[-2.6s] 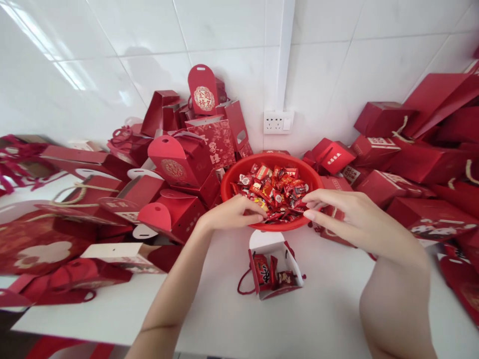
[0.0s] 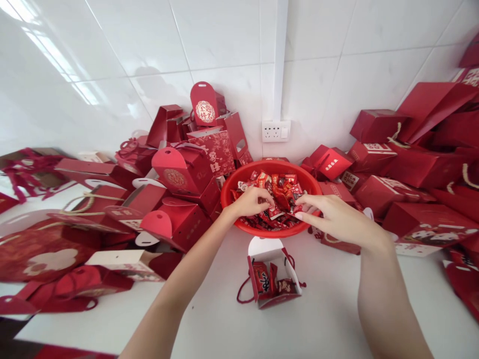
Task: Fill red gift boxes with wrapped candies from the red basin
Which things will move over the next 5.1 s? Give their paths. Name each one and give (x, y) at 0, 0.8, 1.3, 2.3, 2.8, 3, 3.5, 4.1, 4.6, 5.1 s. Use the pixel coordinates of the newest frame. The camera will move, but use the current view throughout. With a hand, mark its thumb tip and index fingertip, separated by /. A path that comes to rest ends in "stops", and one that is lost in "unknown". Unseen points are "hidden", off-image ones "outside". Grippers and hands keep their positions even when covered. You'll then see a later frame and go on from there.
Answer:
small bunch of red wrapped candies: (296, 209) (295, 210) (297, 209) (303, 202) (302, 202) (302, 201) (301, 203) (281, 219) (279, 284) (279, 284)
left hand: (265, 204)/(273, 208) (278, 229)/(280, 226) (278, 218)/(276, 224) (292, 208)/(295, 207) (289, 226)/(301, 226) (287, 225)/(301, 227) (294, 209)/(297, 208) (279, 240)/(279, 217) (256, 271)/(260, 262) (256, 274)/(254, 272)
right hand: (296, 212)/(292, 210) (293, 215)/(290, 213) (297, 211)/(295, 209) (308, 203)/(306, 205) (308, 204)/(305, 206) (307, 204)/(303, 205) (305, 203)/(303, 205) (283, 220)/(291, 230) (282, 250)/(288, 258) (288, 264)/(287, 260)

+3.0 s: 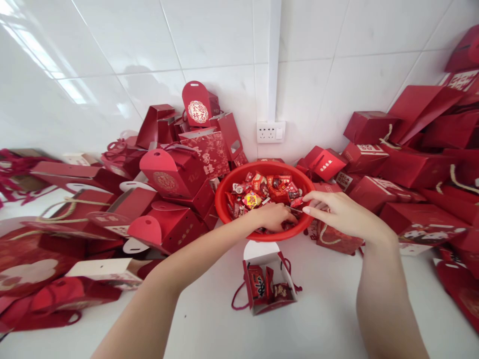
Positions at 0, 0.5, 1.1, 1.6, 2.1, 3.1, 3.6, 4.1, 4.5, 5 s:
small red gift box with cord handles: (268, 281) (268, 281) (268, 281) (268, 284) (269, 284) (271, 301) (265, 283) (257, 273) (256, 282) (254, 294)
small bunch of red wrapped candies: (298, 203) (297, 205) (277, 223) (275, 290) (275, 290) hidden hidden hidden hidden hidden
left hand: (283, 227)/(297, 229) (290, 211)/(293, 210) (274, 245)/(275, 221) (252, 277)/(256, 267) (251, 280)/(250, 278) (258, 294)/(264, 282) (260, 285)/(258, 271) (250, 265)/(253, 249) (249, 269)/(251, 250) (228, 256)/(232, 252)
right hand: (303, 206)/(299, 207) (301, 206)/(299, 207) (279, 224)/(286, 234) (278, 254)/(284, 262) (284, 268)/(283, 265) (286, 296)/(284, 277) (283, 269)/(277, 260) (305, 268)/(306, 259) (294, 286)/(288, 265) (285, 283)/(281, 260)

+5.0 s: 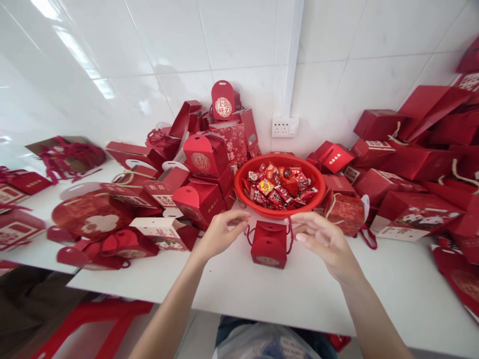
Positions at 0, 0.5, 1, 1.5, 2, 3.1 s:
left hand: (248, 221)/(250, 221) (248, 243)/(257, 236) (245, 227)/(246, 232) (249, 217)/(252, 209) (280, 215)/(275, 197) unknown
right hand: (295, 234)/(293, 221) (297, 234)/(294, 222) (300, 232)/(297, 220) (300, 228)/(294, 215) (270, 232)/(265, 201) (328, 244)/(325, 229)

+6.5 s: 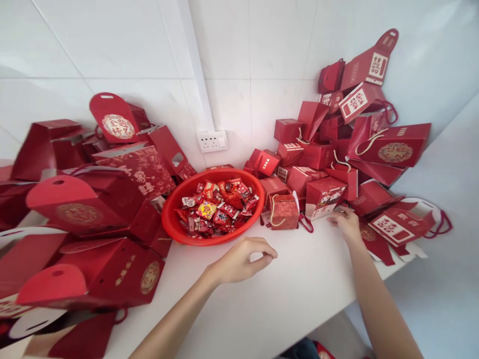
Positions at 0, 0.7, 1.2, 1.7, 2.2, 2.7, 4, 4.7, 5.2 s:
red and cream cartoon-print gift bag: (324, 197) (344, 209) (258, 241) (237, 264) (229, 274) (228, 284) (231, 269) stops
handful of red and white wrapped candies: hidden hidden hidden hidden hidden hidden hidden (232, 212) (228, 200)
left hand: (273, 258)/(276, 264) (265, 254)/(268, 259) (267, 260)/(257, 211) (233, 258)/(232, 229) (223, 266)/(225, 253) (209, 276)/(211, 262) (209, 276)/(217, 252) (217, 242)/(224, 230) (222, 220)/(228, 214)
right hand: (329, 205)/(329, 204) (377, 207)/(384, 210) (270, 243)/(266, 249) (267, 242)/(270, 241) (253, 246)/(250, 251) (236, 268)/(227, 259) (228, 206)/(226, 207) (228, 218)/(228, 213) (227, 196)/(227, 202)

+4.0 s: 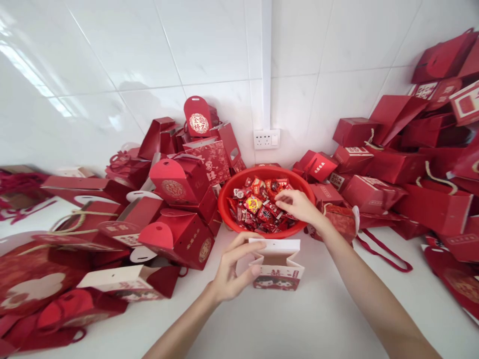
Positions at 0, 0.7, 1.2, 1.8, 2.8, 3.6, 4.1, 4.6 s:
handful of red and white wrapped candies: hidden (276, 210) (275, 198) (275, 191) (268, 196) (274, 188) (284, 192) (285, 191)
left hand: (259, 266)/(267, 246) (260, 235)/(266, 225) (267, 216)/(273, 211) (258, 200)/(263, 184) (260, 198)/(271, 190) (265, 201)/(267, 186) (263, 233)/(267, 226) (265, 202)/(264, 206)
right hand: (276, 203)/(273, 203) (272, 214)/(271, 209) (275, 193)/(273, 199) (278, 187)/(278, 187) (272, 197)/(271, 189) (274, 190)/(273, 188) (280, 184)/(282, 187) (282, 182)/(281, 185)

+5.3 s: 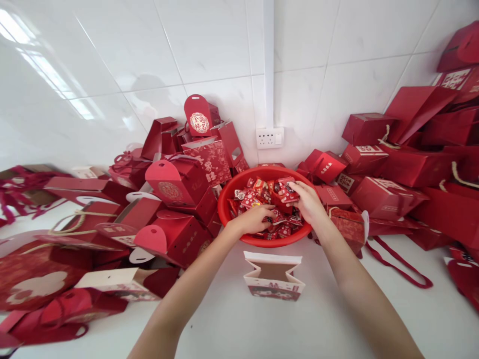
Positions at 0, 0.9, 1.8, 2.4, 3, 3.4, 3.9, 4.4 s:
handful of red and white wrapped candies: (287, 192) (278, 195) (277, 196) (285, 190) stops
left hand: (267, 224)/(279, 222) (273, 202)/(270, 187) (272, 197)/(271, 201) (252, 202)/(252, 196) (248, 202)/(258, 196) (255, 221)/(265, 207) (255, 219)/(262, 222) (257, 225)/(270, 203)
right hand: (285, 182)/(287, 186) (279, 191)/(277, 189) (282, 191)/(278, 188) (291, 180)/(291, 182) stops

